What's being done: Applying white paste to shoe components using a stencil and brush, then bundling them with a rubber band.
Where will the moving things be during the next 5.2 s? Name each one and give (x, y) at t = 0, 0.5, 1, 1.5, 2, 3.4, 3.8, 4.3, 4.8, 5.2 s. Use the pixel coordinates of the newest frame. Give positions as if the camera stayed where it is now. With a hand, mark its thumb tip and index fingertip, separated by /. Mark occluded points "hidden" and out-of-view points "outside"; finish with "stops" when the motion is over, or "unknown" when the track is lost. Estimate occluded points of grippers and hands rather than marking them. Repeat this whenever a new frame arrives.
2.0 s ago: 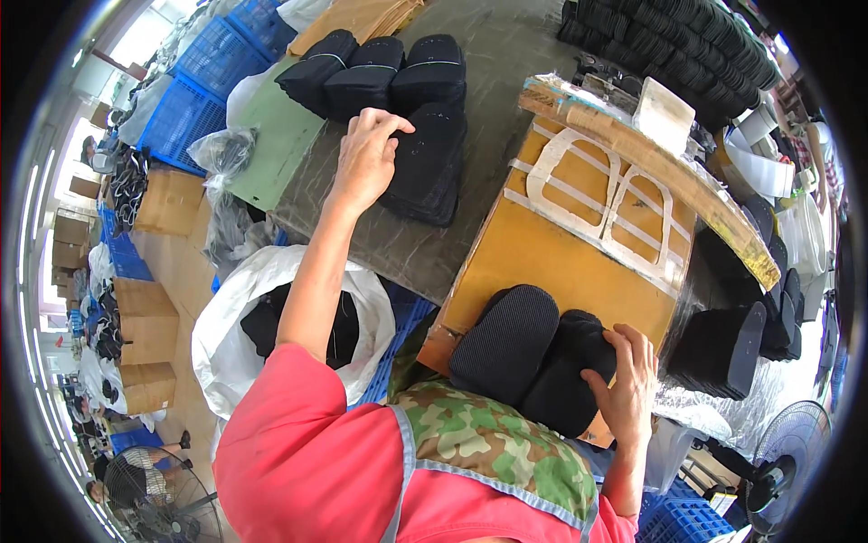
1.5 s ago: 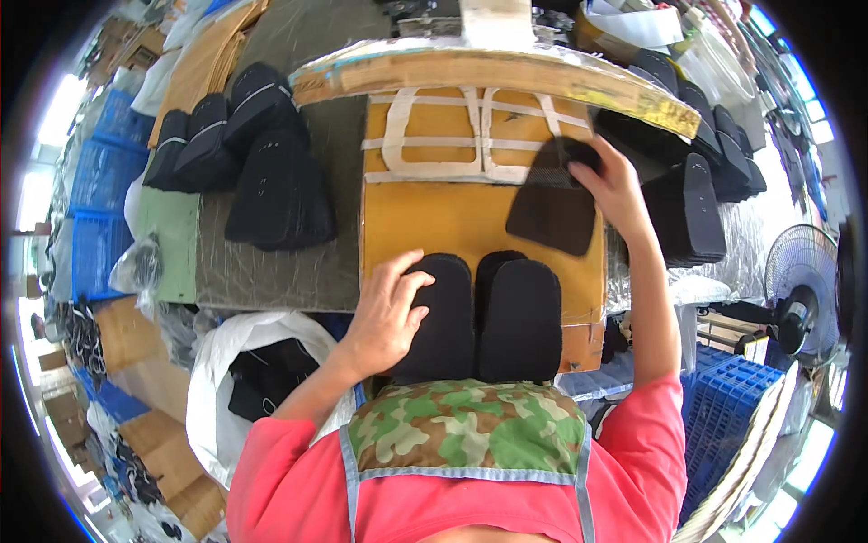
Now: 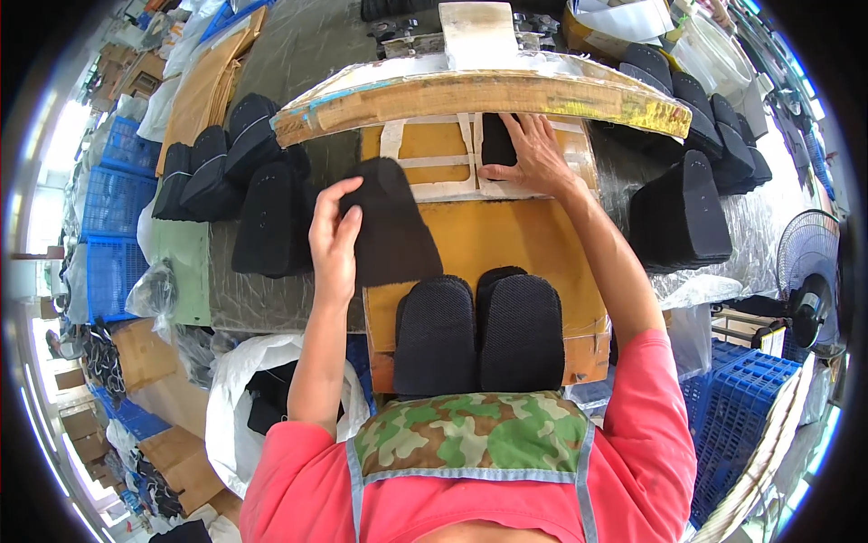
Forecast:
wooden stencil screen frame: (483, 90) (483, 90) (483, 90) (483, 90) (457, 91) (450, 143) (453, 139) (457, 127) (499, 86) (499, 86)
flat paste squeegee: (477, 33) (477, 33) (477, 33) (477, 33) (477, 33) (419, 121) (449, 158) (477, 35) stops
black fabric shoe piece: (505, 140) (500, 143) (504, 148) (504, 148) (515, 146) (515, 146) (515, 146) (515, 146) (515, 146) (526, 148)
black fabric shoe piece: (389, 224) (440, 152) (446, 151) (441, 151) (429, 151) (429, 151) (429, 151) (429, 151) (429, 151) (444, 148)
left hand: (363, 210)/(363, 183) (437, 139)/(427, 108) (446, 144)/(432, 110) (428, 140)/(433, 120) (276, 148)/(293, 103) (379, 223)/(380, 220) (377, 224)/(379, 221) (336, 199)/(341, 178) (322, 146)/(327, 125) (405, 144)/(404, 122)
right hand: (482, 175)/(508, 111) (481, 179)/(505, 112) (497, 145)/(506, 115) (511, 138)/(516, 116) (535, 161)/(533, 140) (456, 118)/(454, 111) (473, 146)/(458, 139) (521, 14)/outside (550, 147)/(540, 133) (542, 146)/(544, 132)

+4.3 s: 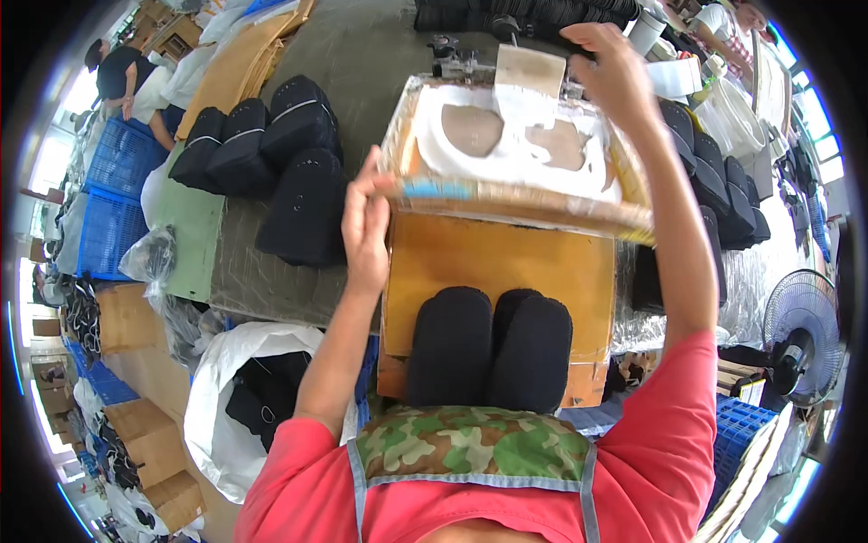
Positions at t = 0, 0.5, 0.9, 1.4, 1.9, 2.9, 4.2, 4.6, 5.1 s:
wooden stencil screen frame: (515, 152) (562, 125) stops
black fabric shoe piece: (549, 178) (549, 178) (559, 182) (708, 263) (699, 251) (710, 257) stops
black fabric shoe piece: (479, 168) (479, 168) (484, 167) (480, 170) (275, 246) (314, 197) stops
black fabric shoe piece: (530, 354) (530, 354) (530, 354) (530, 354) (530, 354) (526, 361) (565, 196) (537, 183) (537, 181)
black fabric shoe piece: (449, 348) (449, 348) (449, 348) (449, 348) (449, 348) (449, 348) (455, 348) (452, 350) (433, 320)
left hand: (385, 194)/(393, 174) (378, 140)/(384, 121) (444, 156)/(447, 135) (427, 154)/(425, 146) (229, 255)/(223, 234) (342, 245)/(353, 219) (434, 334)/(442, 304) (438, 330)/(446, 314) (397, 295)/(396, 267)
right hand: (586, 62)/(575, 37) (580, 185)/(573, 171) (574, 183)/(577, 171) (722, 255)/(729, 234) (724, 255)/(731, 236) (491, 328)/(497, 287) (579, 172)/(582, 159) (529, 171)/(543, 137) (525, 172)/(544, 137)

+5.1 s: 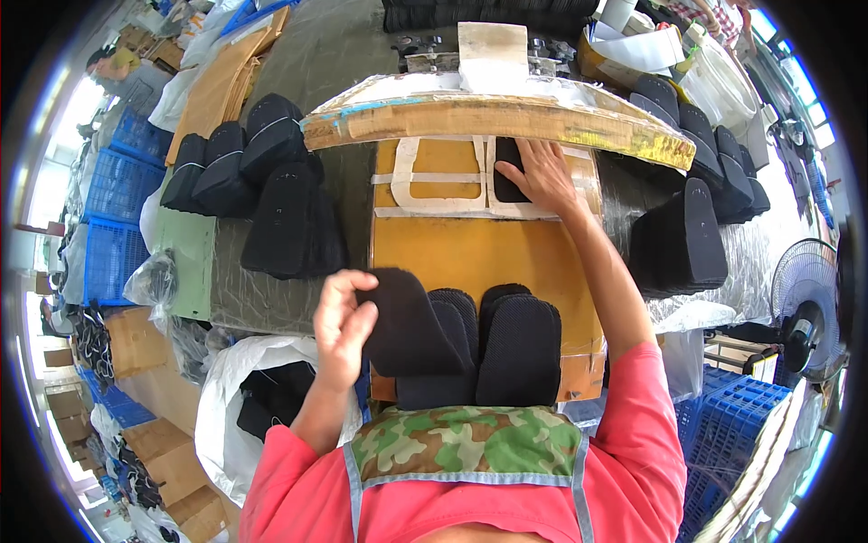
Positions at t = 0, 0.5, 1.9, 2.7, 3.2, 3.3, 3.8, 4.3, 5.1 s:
wooden stencil screen frame: (499, 113) (499, 113) (499, 113) (499, 113) (479, 129) (477, 148) (471, 154) (472, 155) (460, 157)
flat paste squeegee: (492, 54) (492, 54) (492, 54) (492, 54) (492, 54) (492, 54) (488, 113) (518, 124) (491, 142)
black fabric shoe piece: (411, 326) (428, 183) (458, 165) (453, 165) (438, 185) stops
left hand: (372, 304)/(368, 277) (406, 148)/(406, 132) (462, 157)/(445, 123) (437, 153)/(431, 123) (314, 183)/(330, 142) (337, 220)/(356, 193) (384, 239)/(386, 236) stops
right hand: (500, 164)/(516, 125) (490, 169)/(511, 127) (502, 165)/(505, 135) (528, 162)/(529, 140) (551, 255)/(544, 230) (544, 274)/(532, 247) (514, 111)/(508, 102) (543, 135)/(536, 125) (510, 146)/(491, 130)

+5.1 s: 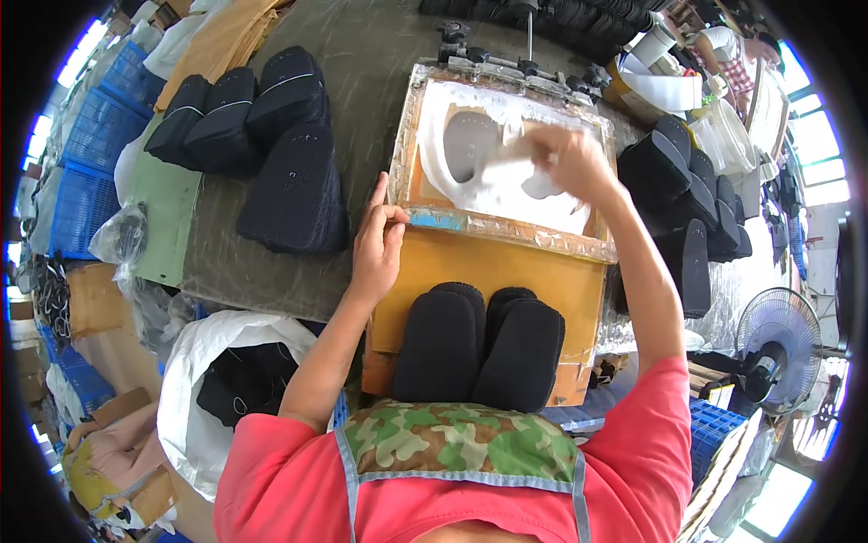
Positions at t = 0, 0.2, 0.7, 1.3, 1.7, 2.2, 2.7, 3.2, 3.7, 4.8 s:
wooden stencil screen frame: (505, 159) (513, 159) (532, 164) (599, 140) (545, 118) stops
flat paste squeegee: (519, 147) (545, 117) (543, 98) (550, 66) stops
black fabric shoe piece: (578, 197) (578, 197) (578, 197) (578, 197) (561, 184) (715, 265) (683, 255) (694, 264) stops
black fabric shoe piece: (483, 182) (483, 182) (483, 182) (483, 182) (478, 161) (461, 158) (327, 253) (273, 186) (294, 191) (274, 184)
black fabric shoe piece: (519, 354) (519, 354) (519, 354) (519, 354) (519, 354) (519, 354) (519, 354) (519, 354) (519, 352) (547, 271)
left hand: (396, 224)/(399, 223) (395, 223)/(399, 221) (395, 223)/(397, 219) (352, 99)/(353, 62) (441, 148)/(444, 136) (425, 142)/(423, 130) (277, 258)/(270, 223) (238, 182)/(247, 157) (263, 171)/(278, 152) (433, 339)/(447, 292)
right hand: (537, 155)/(521, 136) (559, 133)/(550, 112) (566, 101)/(558, 85) (586, 201)/(579, 188) (562, 174)/(565, 165) (719, 261)/(727, 240) (701, 254)/(705, 233) (603, 323)/(609, 282) (546, 341)/(547, 299) (570, 241)/(567, 213)

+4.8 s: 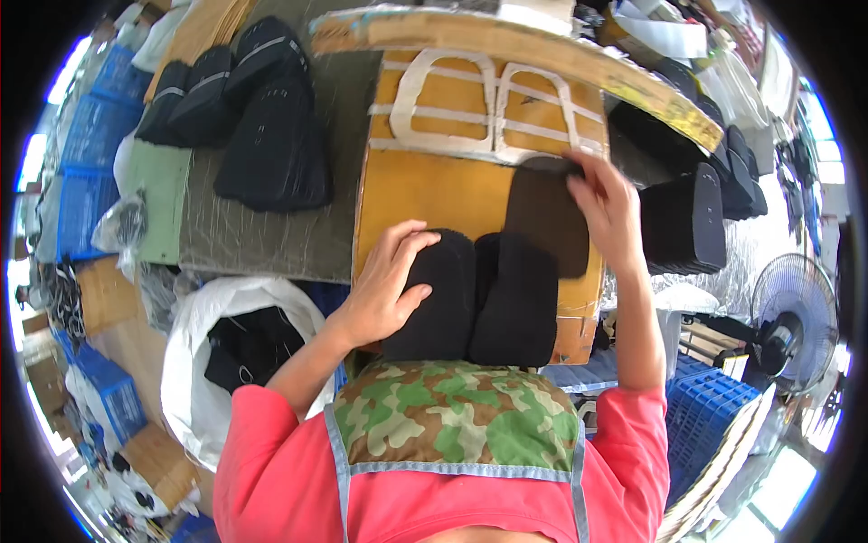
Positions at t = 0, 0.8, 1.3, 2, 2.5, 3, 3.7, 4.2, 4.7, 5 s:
wooden stencil screen frame: (526, 43) (526, 43) (526, 43) (526, 43) (526, 43) (526, 43) (526, 43) (499, 79) (488, 93) (501, 98)
flat paste squeegee: (537, 12) (537, 12) (537, 12) (537, 12) (537, 12) (537, 12) (537, 12) (537, 12) (512, 82) (469, 32)
black fabric shoe piece: (547, 217) (527, 123) (525, 120) (526, 122) (530, 122) (528, 120) (531, 120) hidden hidden hidden
black fabric shoe piece: (431, 296) (438, 305) (437, 146) (470, 110) (472, 110) (469, 110) (451, 98) stops
left hand: (424, 289)/(437, 238) (404, 303)/(429, 271) (411, 136)/(428, 105) (470, 105)/(468, 67) (474, 112)/(477, 78) (477, 112)/(477, 76) (412, 84)/(411, 66) (344, 146)/(360, 124) (381, 173)/(383, 166) (388, 167)/(391, 161)
right hand: (572, 185)/(567, 155) (510, 109)/(536, 76) (506, 123)/(524, 83) (528, 111)/(540, 88) (524, 119)/(542, 90) (519, 122)/(542, 89) (539, 117)/(546, 99) (566, 175)/(556, 143) (530, 94)/(524, 79) (487, 42)/(478, 33)

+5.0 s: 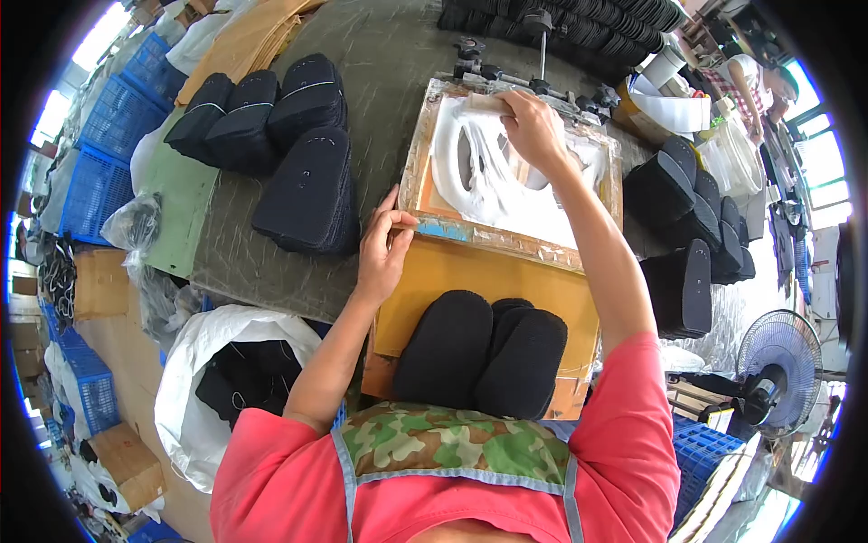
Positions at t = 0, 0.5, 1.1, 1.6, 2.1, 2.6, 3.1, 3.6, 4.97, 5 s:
wooden stencil screen frame: (513, 174) (516, 177) (521, 178) (542, 120) stops
flat paste squeegee: (490, 106) (560, 130) (566, 119) (570, 87) stops
stack of black shoe pieces: (309, 194) (309, 194) (309, 194) (309, 194) (309, 194) (339, 196) (319, 221) (278, 236) stops
left hand: (405, 230)/(408, 225) (403, 231)/(407, 226) (403, 226)/(409, 218) (393, 150)/(362, 91) (215, 251)/(228, 234) (263, 225)/(299, 209) (234, 263)/(251, 229) (232, 363)/(236, 348) (280, 326)/(282, 326) (279, 329)/(279, 329)
right hand: (504, 117)/(497, 107) (577, 145)/(568, 131) (592, 118)/(586, 100) (659, 310)/(649, 279) (402, 193)/(395, 192) (369, 184)/(361, 191) (371, 151)/(361, 177) (394, 138)/(369, 174) (294, 339)/(279, 288) (293, 341)/(281, 287)

